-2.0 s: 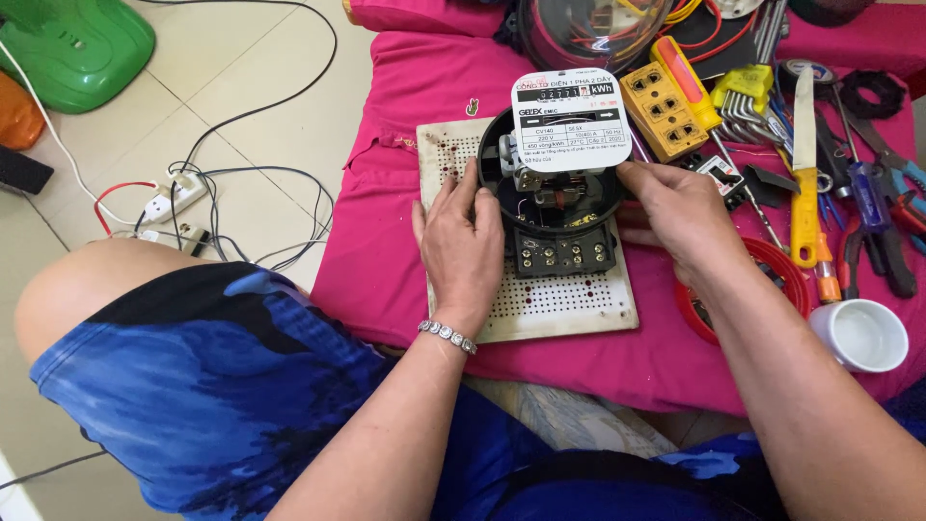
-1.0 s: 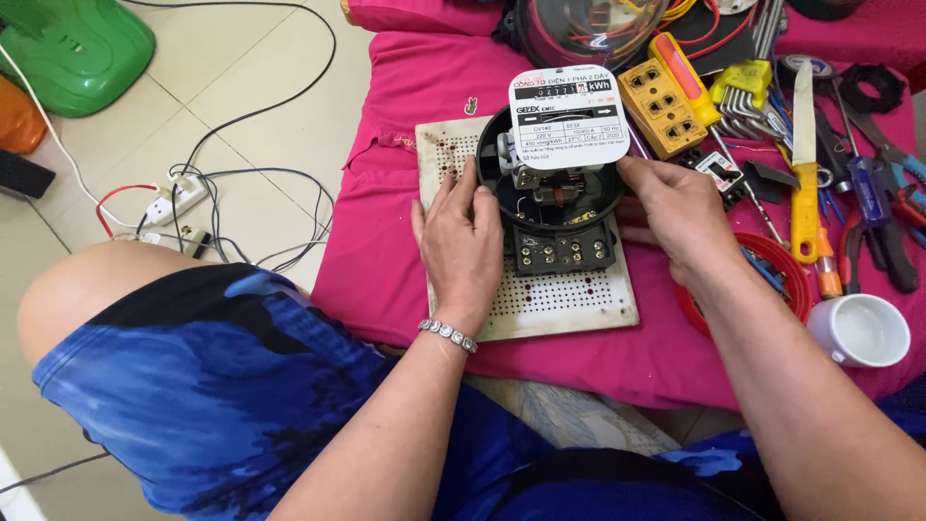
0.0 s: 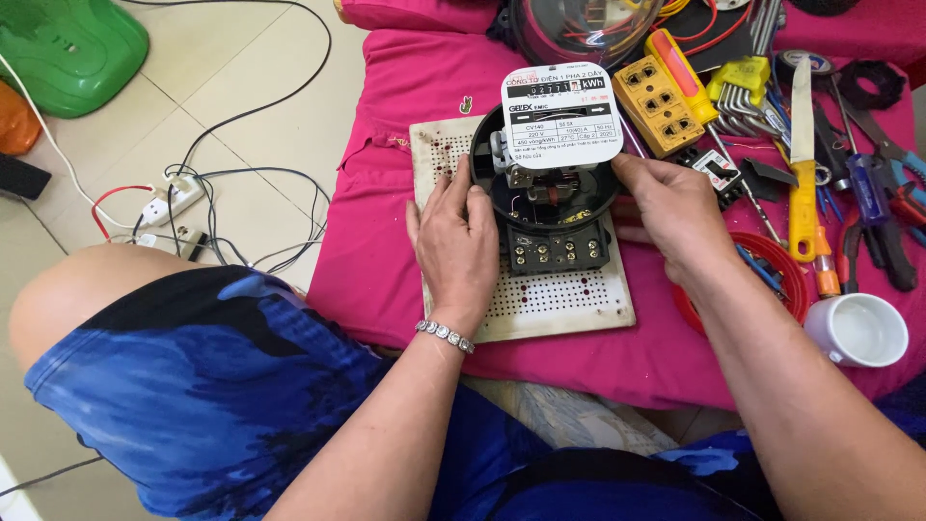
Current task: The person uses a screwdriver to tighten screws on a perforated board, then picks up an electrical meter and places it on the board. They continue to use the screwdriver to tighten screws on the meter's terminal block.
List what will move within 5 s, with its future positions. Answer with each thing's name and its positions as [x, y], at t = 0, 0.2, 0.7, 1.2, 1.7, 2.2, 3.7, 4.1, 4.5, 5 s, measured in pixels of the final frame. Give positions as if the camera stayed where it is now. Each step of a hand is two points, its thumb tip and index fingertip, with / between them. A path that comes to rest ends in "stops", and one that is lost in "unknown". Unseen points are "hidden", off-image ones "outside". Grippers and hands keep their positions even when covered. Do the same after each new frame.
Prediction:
right hand: [613, 164]/[615, 162] [610, 163]/[613, 162] [610, 165]/[613, 165] [610, 167]/[613, 167] [609, 167]/[611, 166] [612, 166]/[613, 166] [754, 215]/[744, 207] [741, 272]/[740, 267] [740, 288]/[747, 289] [771, 270]/[765, 270]

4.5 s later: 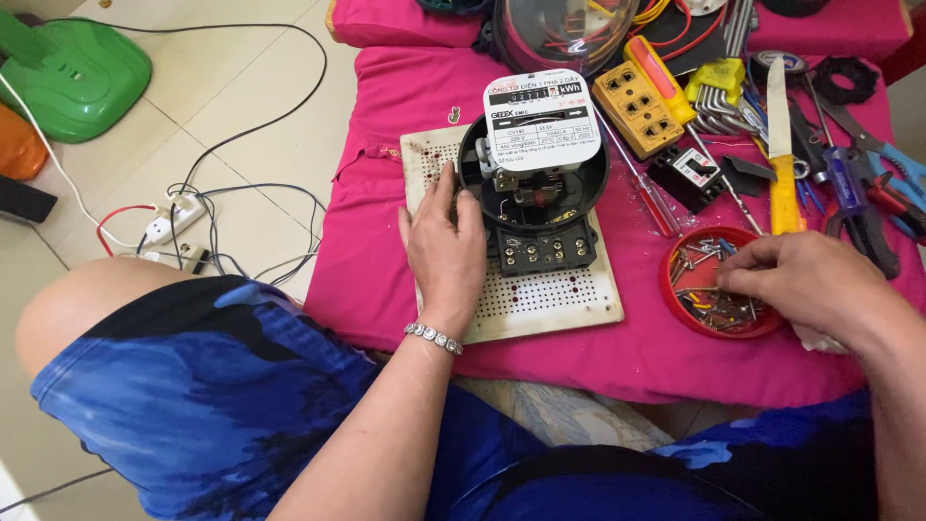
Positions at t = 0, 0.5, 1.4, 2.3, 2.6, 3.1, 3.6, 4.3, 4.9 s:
right hand: [729, 283]/[737, 285] [759, 265]/[754, 265] [752, 252]/[753, 254] [720, 283]/[720, 286] [719, 258]/[711, 248] [733, 248]/[734, 246] [720, 243]/[736, 244] [755, 247]/[775, 253] [760, 255]/[767, 256]

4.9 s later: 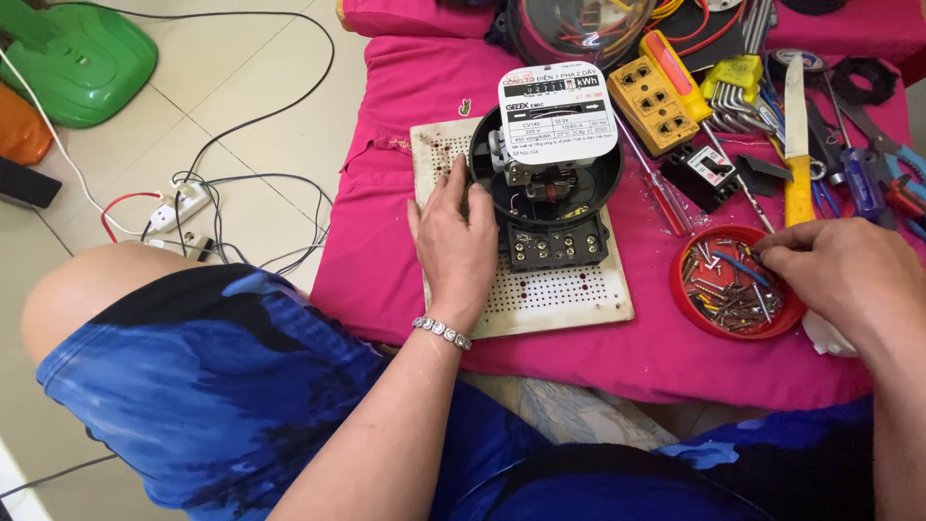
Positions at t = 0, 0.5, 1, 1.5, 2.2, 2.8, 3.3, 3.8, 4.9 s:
right hand: [774, 257]/[781, 258] [756, 247]/[773, 254] [754, 250]/[763, 258] [746, 250]/[760, 254] [754, 251]/[767, 254] [830, 269]/[806, 256] [823, 286]/[792, 280] [811, 303]/[773, 306] [799, 289]/[762, 286]

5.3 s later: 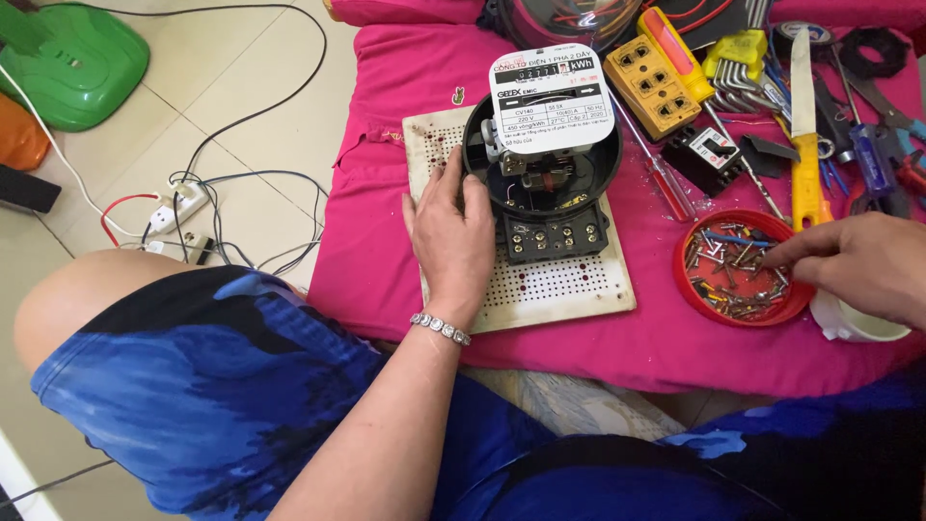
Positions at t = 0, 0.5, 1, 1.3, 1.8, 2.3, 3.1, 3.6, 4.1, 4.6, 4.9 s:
small metal screw: hidden hidden hidden hidden [756, 216] [746, 183] [726, 209] [756, 191] [751, 191] [738, 181] [729, 174]
right hand: [810, 274]/[779, 266] [757, 278]/[773, 283] [800, 267]/[780, 262] [758, 281]/[771, 290] [779, 216]/[766, 205] [780, 202]/[753, 175] [746, 209]/[734, 201] [775, 194]/[749, 179] [771, 196]/[746, 178] [758, 191]/[753, 174] [747, 190]/[739, 169]

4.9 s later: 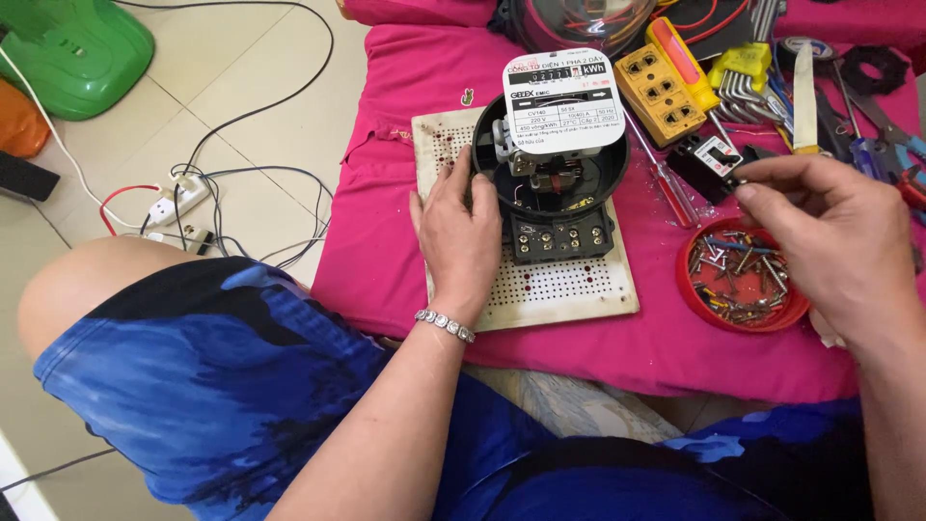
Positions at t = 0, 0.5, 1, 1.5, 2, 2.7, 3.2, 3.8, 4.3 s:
small metal screw: [735, 179] [726, 194] [754, 251] [749, 240] [615, 217] hidden hidden hidden hidden
right hand: [753, 196]/[745, 175] [735, 209]/[738, 188] [781, 265]/[768, 254] [770, 250]/[766, 242] [632, 224]/[630, 213] [736, 232]/[748, 226] [744, 259]/[753, 262] [758, 268]/[741, 261] [773, 264]/[756, 259]

